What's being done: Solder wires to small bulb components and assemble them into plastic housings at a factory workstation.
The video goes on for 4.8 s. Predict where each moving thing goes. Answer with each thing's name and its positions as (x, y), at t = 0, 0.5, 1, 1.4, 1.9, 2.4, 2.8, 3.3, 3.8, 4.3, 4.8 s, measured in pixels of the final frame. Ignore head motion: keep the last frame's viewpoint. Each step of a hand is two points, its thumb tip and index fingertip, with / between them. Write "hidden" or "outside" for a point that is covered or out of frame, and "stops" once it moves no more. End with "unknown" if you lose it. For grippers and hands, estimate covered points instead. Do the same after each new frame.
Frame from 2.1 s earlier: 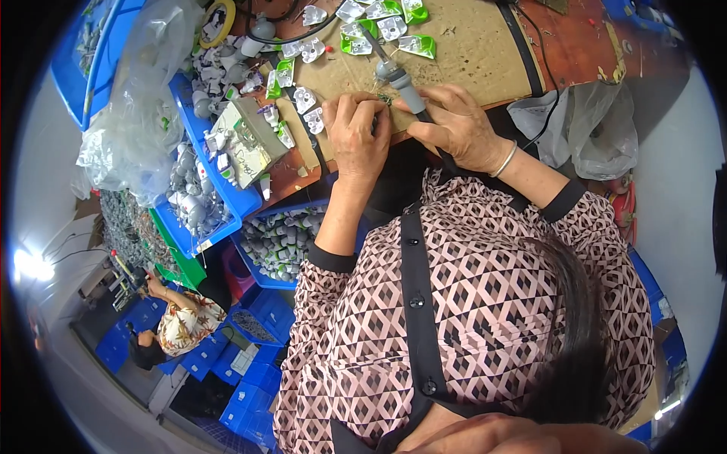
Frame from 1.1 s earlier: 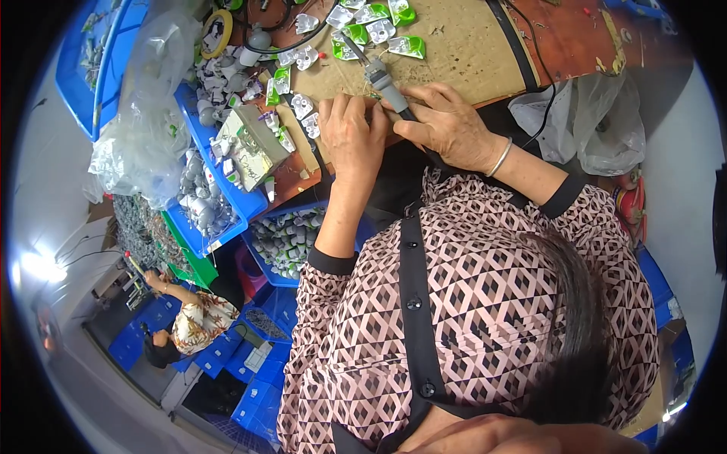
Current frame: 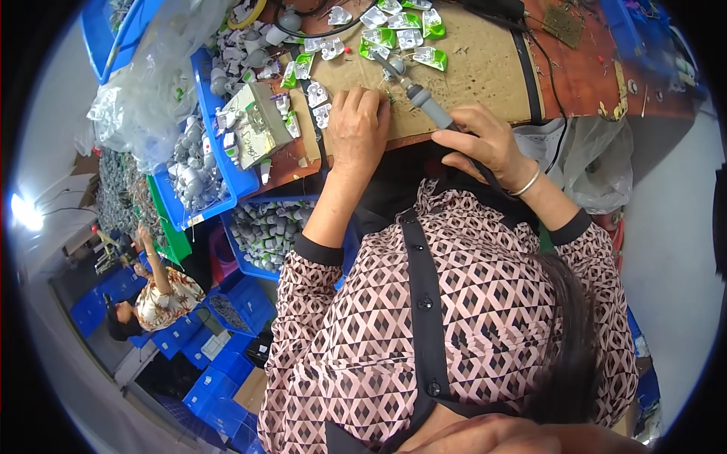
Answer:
gray and black soldering iron: (429, 107) (459, 104) (462, 118) (467, 110) (463, 113) (478, 105) (491, 98) outside outside stops
gray bulb component with wired circuit board: (393, 72) (392, 74) (393, 72) (394, 72) (394, 72) (393, 73) (399, 68) (399, 68) (395, 82) (394, 87) (397, 79)
right hand: (443, 159)/(435, 135) (469, 151)/(465, 126) (494, 144)/(482, 123) (498, 123)/(485, 114) (494, 124)/(481, 117) unknown

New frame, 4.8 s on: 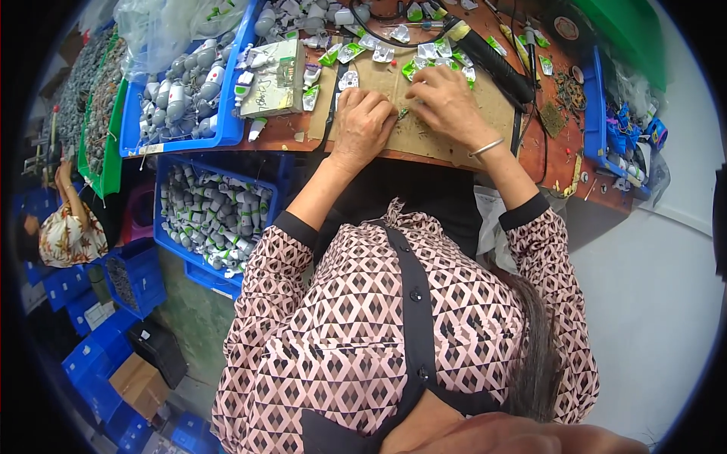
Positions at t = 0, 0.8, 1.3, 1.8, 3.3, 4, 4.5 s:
gray bulb component with wired circuit board: (411, 107) (410, 108) (418, 105) (425, 104) stops
yellow utility knife: hidden hidden hidden hidden (442, 139) (430, 132) (430, 132)
left hand: (394, 116)/(390, 113) (399, 117)/(396, 109) (396, 117)/(395, 109) (397, 106)/(395, 99) (400, 114)/(403, 108) (394, 110)/(398, 106) (387, 122)/(409, 112)
right hand: (415, 104)/(415, 94) (411, 109)/(414, 98) (411, 108)/(414, 101) (425, 132)/(425, 122) (453, 152)/(462, 144) (433, 119)/(418, 107) (443, 127)/(435, 113)

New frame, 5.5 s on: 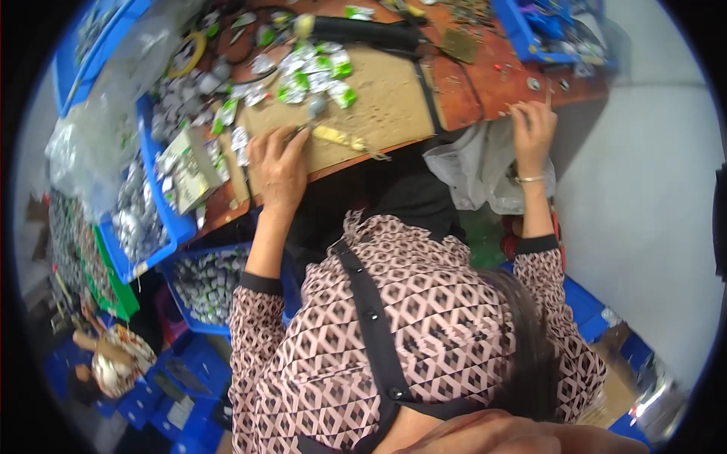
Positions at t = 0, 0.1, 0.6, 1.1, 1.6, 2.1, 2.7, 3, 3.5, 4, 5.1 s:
gray and black soldering iron: outside outside outside outside outside outside outside outside outside (363, 109) (355, 114)
gray bulb component with wired circuit board: (315, 109) (320, 107) (312, 119) (316, 109) (304, 122) (304, 121) (313, 118) (317, 103) stops
left hand: (295, 149)/(306, 129) (301, 146)/(310, 127) (310, 143)/(314, 127) (301, 140)/(301, 122) (296, 135)/(295, 130) (302, 129)/(298, 125) (309, 133)/(303, 129) stops
right hand: (507, 110)/(511, 107) (485, 104)/(489, 100) (332, 122)/(322, 116) (337, 122)/(317, 115) (315, 129)/(310, 121) (315, 126)/(313, 120) (325, 112)/(321, 104) outside outside (377, 141)/(365, 135) (374, 145)/(357, 140)

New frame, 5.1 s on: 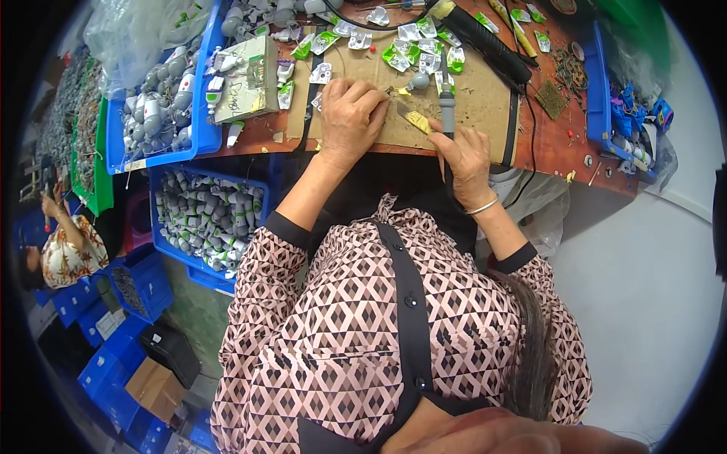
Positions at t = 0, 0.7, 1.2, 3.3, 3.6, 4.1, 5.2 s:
gray and black soldering iron: (446, 111) (436, 106) (434, 142) stops
yellow utility knife: (420, 123) (411, 113) stops
right hand: (441, 145)/(434, 134) (424, 140)/(421, 126) (441, 172)/(441, 154) (453, 169)/(434, 158) stops

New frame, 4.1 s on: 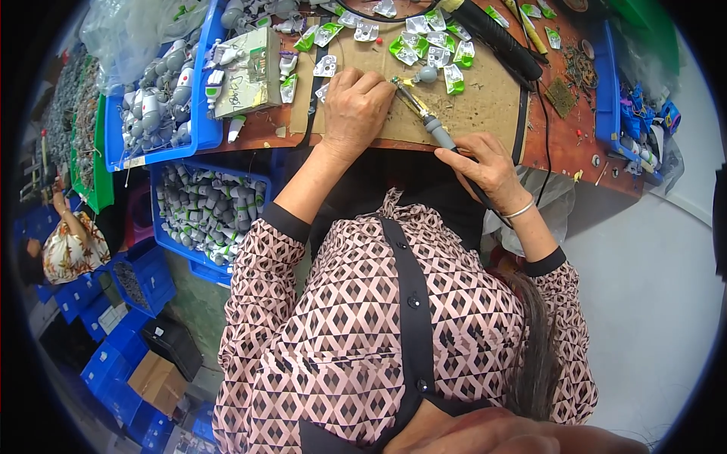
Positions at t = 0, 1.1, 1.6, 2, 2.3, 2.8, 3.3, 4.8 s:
gray and black soldering iron: (442, 136) (441, 135) (440, 134) (441, 134) (440, 134) (441, 135) (440, 133) (433, 75)
right hand: (460, 163)/(439, 153) (459, 164)/(439, 153) (461, 162)/(440, 152) (461, 161)/(441, 151) (461, 162)/(440, 152) (462, 162)/(441, 152) (461, 161)/(441, 151) (432, 115)/(421, 101)

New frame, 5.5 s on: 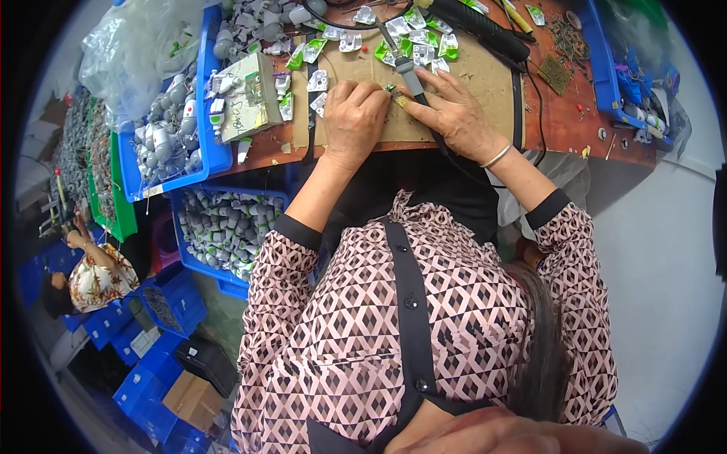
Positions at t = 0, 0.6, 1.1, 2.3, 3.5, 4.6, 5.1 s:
gray and black soldering iron: (411, 79) (407, 37) (392, 30) (390, 48) (349, 58) (333, 97) (333, 132)
left hand: (384, 98)/(384, 96) (390, 100)/(389, 101) (396, 104)/(388, 93) (270, 137)/(265, 143) (344, 109)/(351, 113) (355, 144)/(360, 146) (255, 160)/(253, 163)
right hand: (426, 112)/(408, 103) (432, 72)/(423, 48) (421, 45)/(410, 31) (413, 103)/(403, 78) (357, 109)/(355, 103) (359, 131)/(351, 136) (373, 144)/(353, 126)

